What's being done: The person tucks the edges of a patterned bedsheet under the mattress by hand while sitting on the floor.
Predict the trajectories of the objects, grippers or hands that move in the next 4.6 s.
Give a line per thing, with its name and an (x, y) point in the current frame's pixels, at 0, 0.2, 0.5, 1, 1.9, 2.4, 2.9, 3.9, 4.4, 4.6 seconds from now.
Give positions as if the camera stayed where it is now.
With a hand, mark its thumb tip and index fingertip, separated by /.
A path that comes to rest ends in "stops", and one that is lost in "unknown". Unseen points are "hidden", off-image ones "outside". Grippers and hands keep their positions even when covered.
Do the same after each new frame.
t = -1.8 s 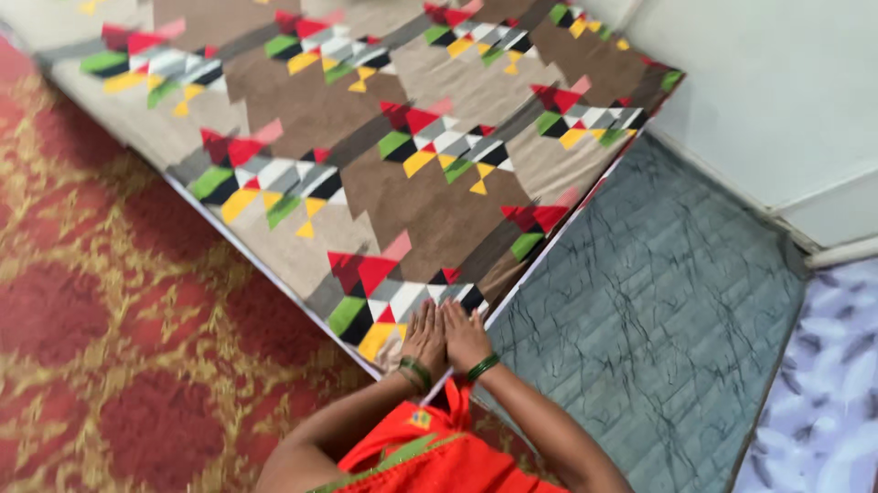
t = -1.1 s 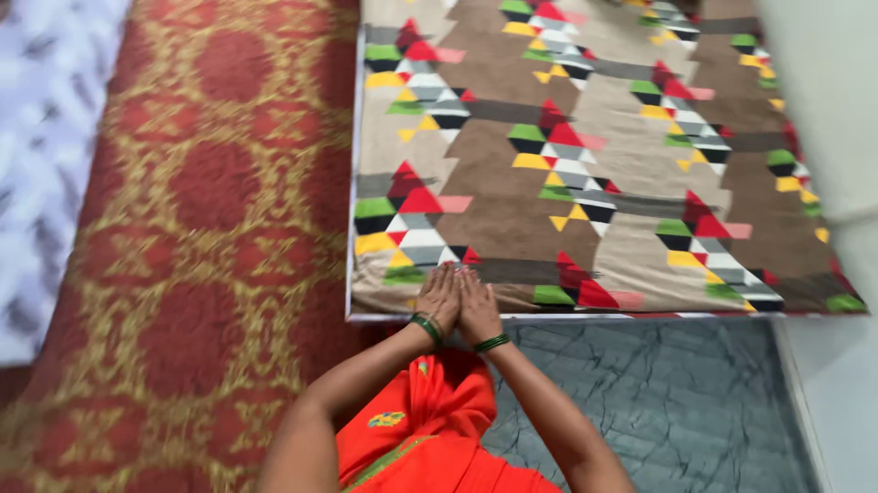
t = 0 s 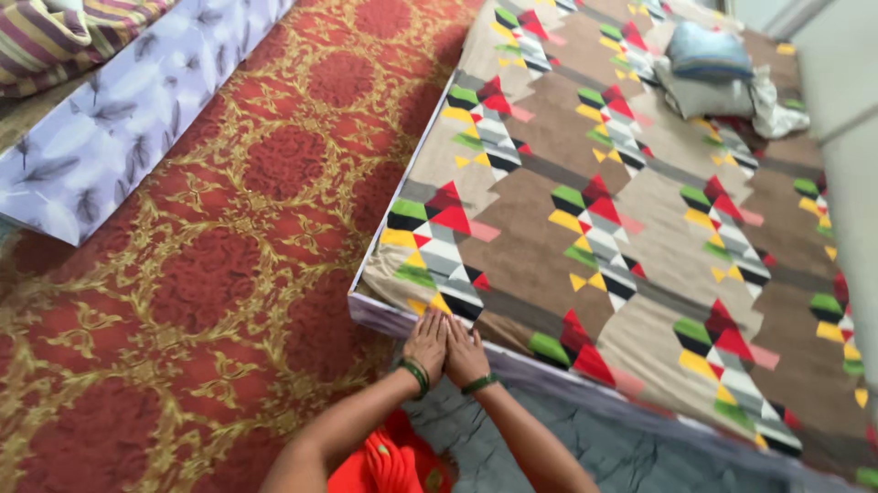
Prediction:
geometric patterned bedsheet: (631, 205) (631, 205) (631, 205) (631, 205) (504, 266) (508, 264) (508, 262) (506, 261) (502, 269) (502, 269)
left hand: (444, 350)/(442, 313) (448, 350)/(444, 313) (443, 327)/(443, 295) (448, 315)/(445, 278) (409, 263)/(399, 249) (412, 243)/(402, 238) (400, 231)/(409, 228) (395, 241)/(387, 235) (395, 270)/(397, 263) (399, 263)/(402, 260)
right hand: (444, 350)/(446, 316) (450, 342)/(447, 313) (444, 327)/(445, 299) (448, 301)/(448, 278) (445, 306)/(446, 293) (448, 304)/(449, 291) (448, 302)/(449, 289) (449, 302)/(450, 290) (458, 308)/(461, 302) (458, 306)/(460, 299)

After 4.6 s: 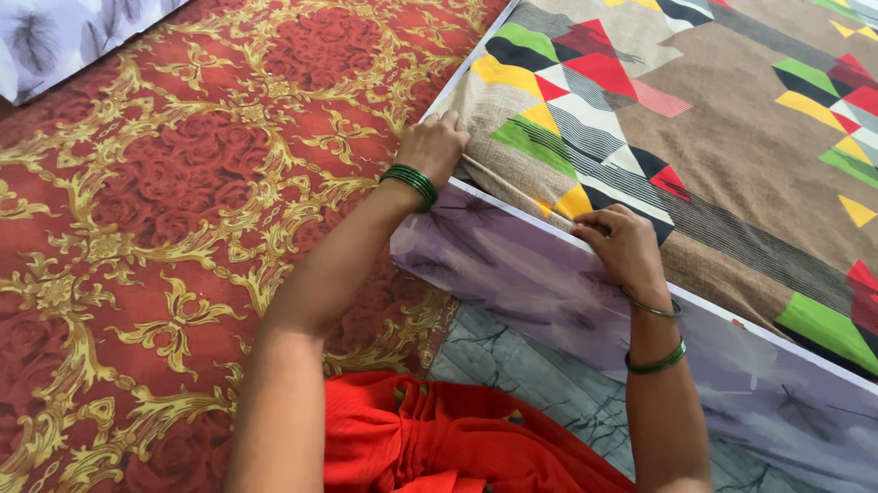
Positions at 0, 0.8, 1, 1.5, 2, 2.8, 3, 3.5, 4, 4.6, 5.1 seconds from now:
geometric patterned bedsheet: (686, 144) (689, 144) (690, 144) (680, 138) (684, 141) (688, 150) (675, 147) (646, 151) (634, 148) (664, 160) (702, 178)
left hand: (455, 139)/(461, 134) (457, 117)/(458, 110) (442, 117)/(448, 110) (415, 154)/(421, 146) (460, 145)/(447, 129) (477, 177)/(447, 165) (475, 171)/(447, 159) (463, 160)/(437, 150) (457, 154)/(428, 143) (510, 171)/(494, 157) (595, 225)/(568, 215)
right hand: (574, 230)/(579, 217) (598, 213)/(620, 202) (606, 209)/(615, 211) (581, 230)/(585, 229) (566, 247)/(573, 241) (561, 244)/(579, 233) (558, 245)/(576, 231) (617, 225)/(628, 242) (616, 218)/(629, 243) (650, 275)/(652, 274) (672, 260)/(670, 260)

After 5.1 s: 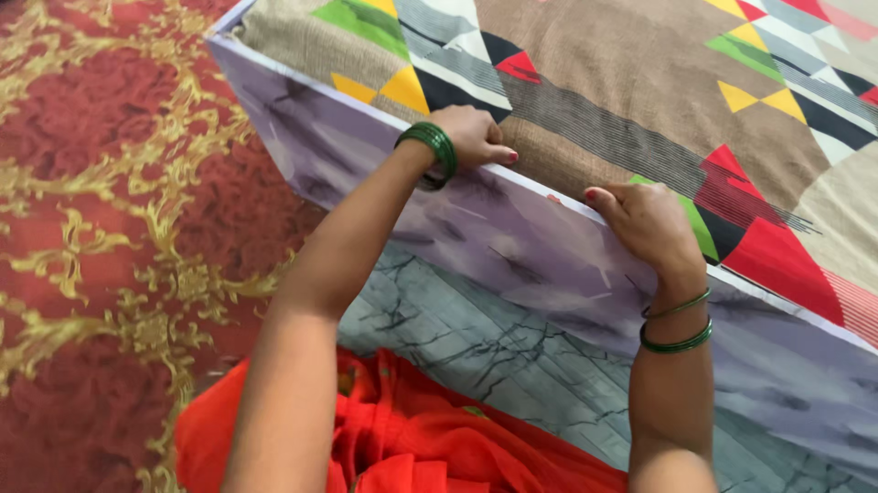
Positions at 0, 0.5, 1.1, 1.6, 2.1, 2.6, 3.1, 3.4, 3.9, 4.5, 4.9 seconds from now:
geometric patterned bedsheet: (631, 110) (692, 140) (643, 124) (614, 85) (609, 86) (620, 95) (624, 97) (619, 93) (615, 95) (607, 93) (598, 92)
left hand: (514, 161)/(492, 156) (502, 141)/(479, 135) (516, 150)/(491, 149) (531, 177)/(507, 182) (528, 170)/(521, 162) (512, 171)/(507, 148) (525, 126)/(518, 123) (528, 123)/(519, 119) (509, 157)/(503, 140) (465, 138)/(440, 141) (420, 103)/(396, 115)
right hand: (588, 192)/(590, 194) (599, 196)/(616, 211) (610, 201)/(612, 200) (627, 237)/(635, 220) (645, 197)/(659, 196) (654, 187)/(652, 185) (609, 213)/(620, 197) (615, 205)/(622, 192) (640, 194)/(641, 192) (581, 226)/(605, 222) (539, 213)/(580, 215)

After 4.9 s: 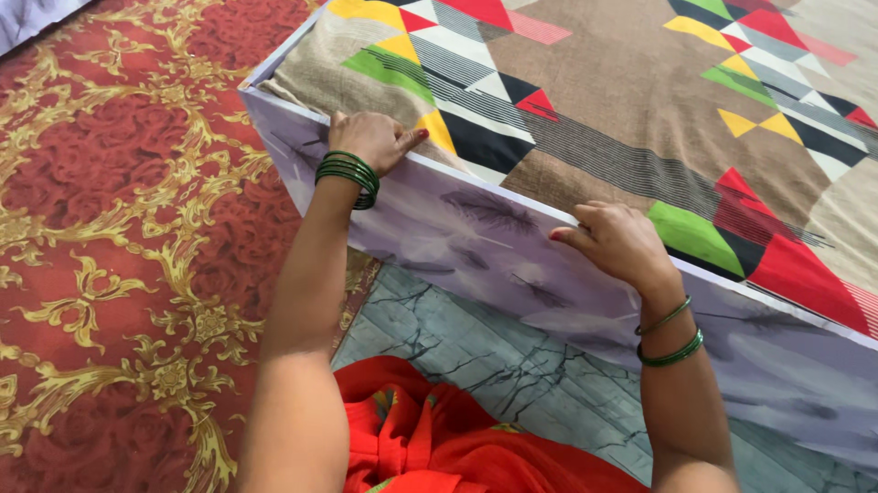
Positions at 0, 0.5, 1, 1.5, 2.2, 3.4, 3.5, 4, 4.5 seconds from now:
geometric patterned bedsheet: (604, 116) (594, 115) (594, 112) (597, 108) (581, 98) (677, 145) (681, 144) (720, 164) (730, 169)
left hand: (427, 132)/(402, 144) (401, 122)/(372, 134) (359, 118)/(326, 118) (334, 105)/(315, 117) (557, 210)/(531, 190) (667, 303)/(651, 259) (664, 304)/(649, 263) (694, 294)/(655, 263) (708, 281)/(661, 262)
right hand: (552, 236)/(592, 236) (467, 212)/(492, 196) (450, 193)/(470, 160) (405, 192)/(424, 168) (559, 218)/(573, 219) (750, 268)/(748, 266) (772, 285)/(768, 285) (777, 295)/(791, 287) (776, 292)/(775, 290)

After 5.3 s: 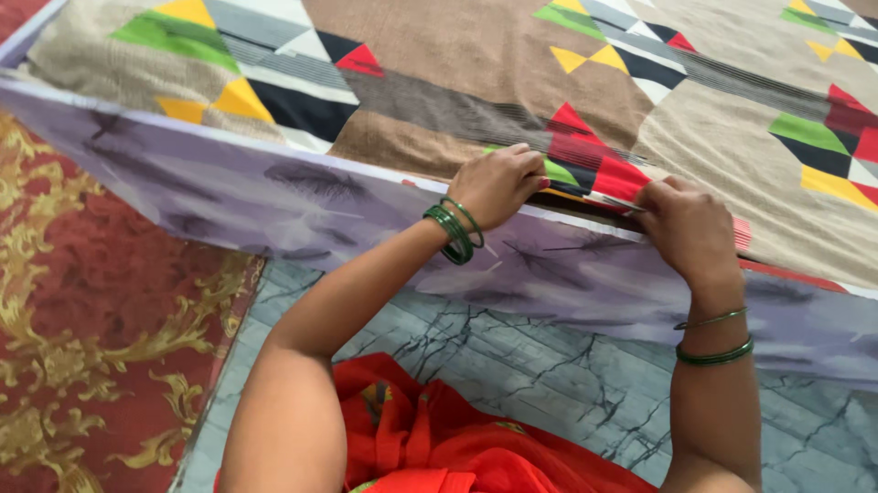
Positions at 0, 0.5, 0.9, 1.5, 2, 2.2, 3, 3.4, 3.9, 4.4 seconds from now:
geometric patterned bedsheet: (528, 96) (520, 91) (528, 95) (536, 100) (524, 97) (516, 92) (474, 82) (481, 92) (498, 96) (559, 116)
left hand: (548, 181)/(533, 176) (549, 213)/(516, 211) (549, 218)/(511, 203) (457, 171)/(448, 155) (466, 172)/(460, 168) (493, 177)/(475, 178) (476, 210)/(458, 185) (553, 236)/(542, 188) (539, 246)/(508, 222) (560, 255)/(534, 218)
right hand: (634, 210)/(644, 203) (629, 225)/(630, 221) (618, 229)/(617, 226) (605, 215)/(608, 210) (606, 215)/(608, 215) (609, 205)/(610, 213) (593, 198)/(622, 220) (592, 199)/(605, 221) (689, 232)/(688, 241) (667, 252)/(670, 265)

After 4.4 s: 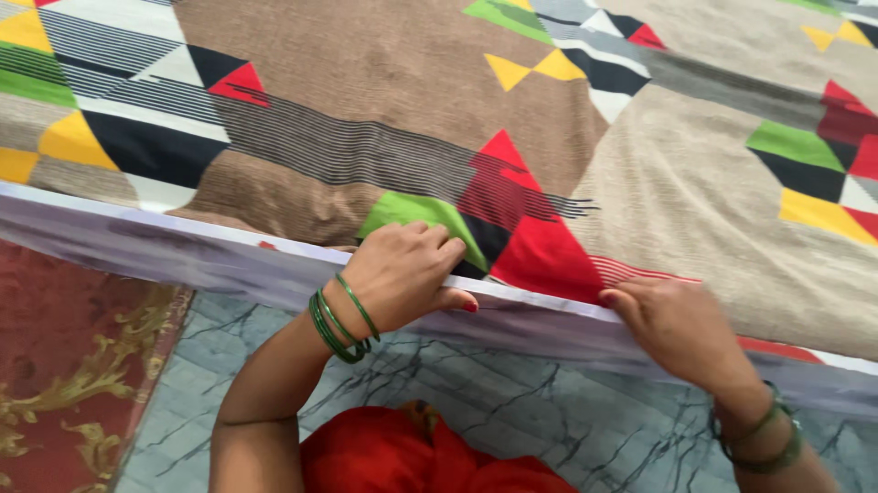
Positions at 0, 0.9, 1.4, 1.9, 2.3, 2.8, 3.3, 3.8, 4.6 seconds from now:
geometric patterned bedsheet: (480, 137) (669, 179) (679, 182) (688, 192) (680, 179) (689, 182) (691, 184) (701, 185) (685, 187)
left hand: (479, 312)/(451, 265) (574, 285)/(566, 254) (562, 252)/(564, 241) (609, 271)/(605, 268) (607, 256)/(610, 253) (608, 254)/(614, 255) (607, 257)/(602, 256) (612, 272)/(603, 267) (665, 332)/(601, 304)
right hand: (607, 295)/(613, 303) (680, 313)/(682, 299) (683, 305)/(686, 300) (699, 314)/(701, 294) (694, 315)/(697, 293) (705, 297)/(706, 281) (700, 311)/(703, 292) (725, 314)/(722, 310) (755, 324)/(755, 309)

